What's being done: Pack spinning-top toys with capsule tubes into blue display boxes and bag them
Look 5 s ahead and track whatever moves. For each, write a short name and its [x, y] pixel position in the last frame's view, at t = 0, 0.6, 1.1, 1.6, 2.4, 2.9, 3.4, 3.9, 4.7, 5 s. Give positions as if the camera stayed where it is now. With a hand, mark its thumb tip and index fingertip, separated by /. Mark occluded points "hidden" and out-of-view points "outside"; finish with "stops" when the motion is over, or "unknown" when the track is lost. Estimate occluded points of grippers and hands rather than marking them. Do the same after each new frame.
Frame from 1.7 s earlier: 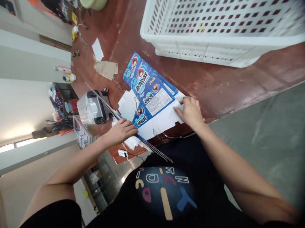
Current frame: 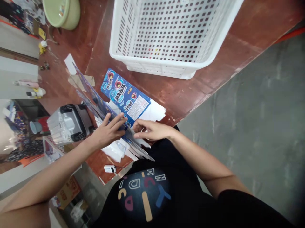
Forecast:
thick stack of flat blue display boxes: [114, 122] [108, 124] [116, 121] [115, 124] [112, 123] [113, 122] [106, 121] [110, 119] [114, 121] [111, 122]
left hand: [122, 133]/[123, 132] [121, 134]/[124, 130] [120, 131]/[132, 123] [120, 131]/[123, 129] [120, 132]/[123, 129] [120, 134]/[122, 131] [116, 139]/[118, 135] [122, 136]/[125, 131] [119, 133]/[124, 127] [115, 138]/[119, 133]
right hand: [137, 132]/[138, 128] [149, 114]/[148, 108] [140, 129]/[134, 126] [142, 124]/[137, 123] [154, 110]/[156, 109] [137, 126]/[140, 123] [150, 110]/[149, 108] [131, 126]/[125, 125] [127, 138]/[120, 123] [130, 140]/[121, 128]

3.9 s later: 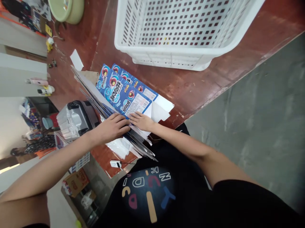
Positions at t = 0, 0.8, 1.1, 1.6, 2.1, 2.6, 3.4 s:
thick stack of flat blue display boxes: [114, 115] [118, 117] [115, 118] [116, 117] [116, 117] [115, 119] [115, 123]
left hand: [126, 133]/[129, 127] [124, 130]/[128, 123] [120, 135]/[123, 129] [120, 134]/[120, 133] [122, 131]/[124, 127] [120, 132]/[119, 132] [117, 135]/[123, 131]
right hand: [136, 123]/[129, 122] [132, 135]/[124, 120] [135, 137]/[125, 124] [140, 135]/[132, 124] [139, 137]/[131, 125] [139, 137]/[130, 125] [129, 136]/[126, 132]

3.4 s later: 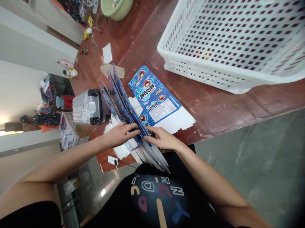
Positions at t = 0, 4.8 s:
thick stack of flat blue display boxes: [132, 120] [287, 8]
left hand: [131, 132]/[139, 131] [172, 116]/[171, 115]

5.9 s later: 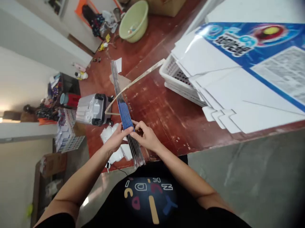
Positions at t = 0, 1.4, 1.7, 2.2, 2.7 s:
stack of flat blue display boxes: [125, 116] [107, 125] [104, 128] [101, 130] [98, 132]
tan paper binding band: hidden [93, 146] [91, 146] [90, 148] [88, 149]
right hand: [131, 133]/[137, 131] [108, 142]/[107, 132] [103, 145]/[105, 141] [97, 150]/[103, 143] [96, 151]/[102, 144]

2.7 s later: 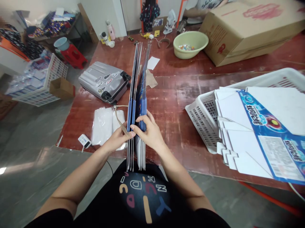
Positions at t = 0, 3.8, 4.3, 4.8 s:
stack of flat blue display boxes: [137, 110] [157, 127] stops
left hand: [137, 131]/[137, 125] [177, 219]/[186, 208] [110, 129]/[107, 125] [103, 127]/[99, 127]

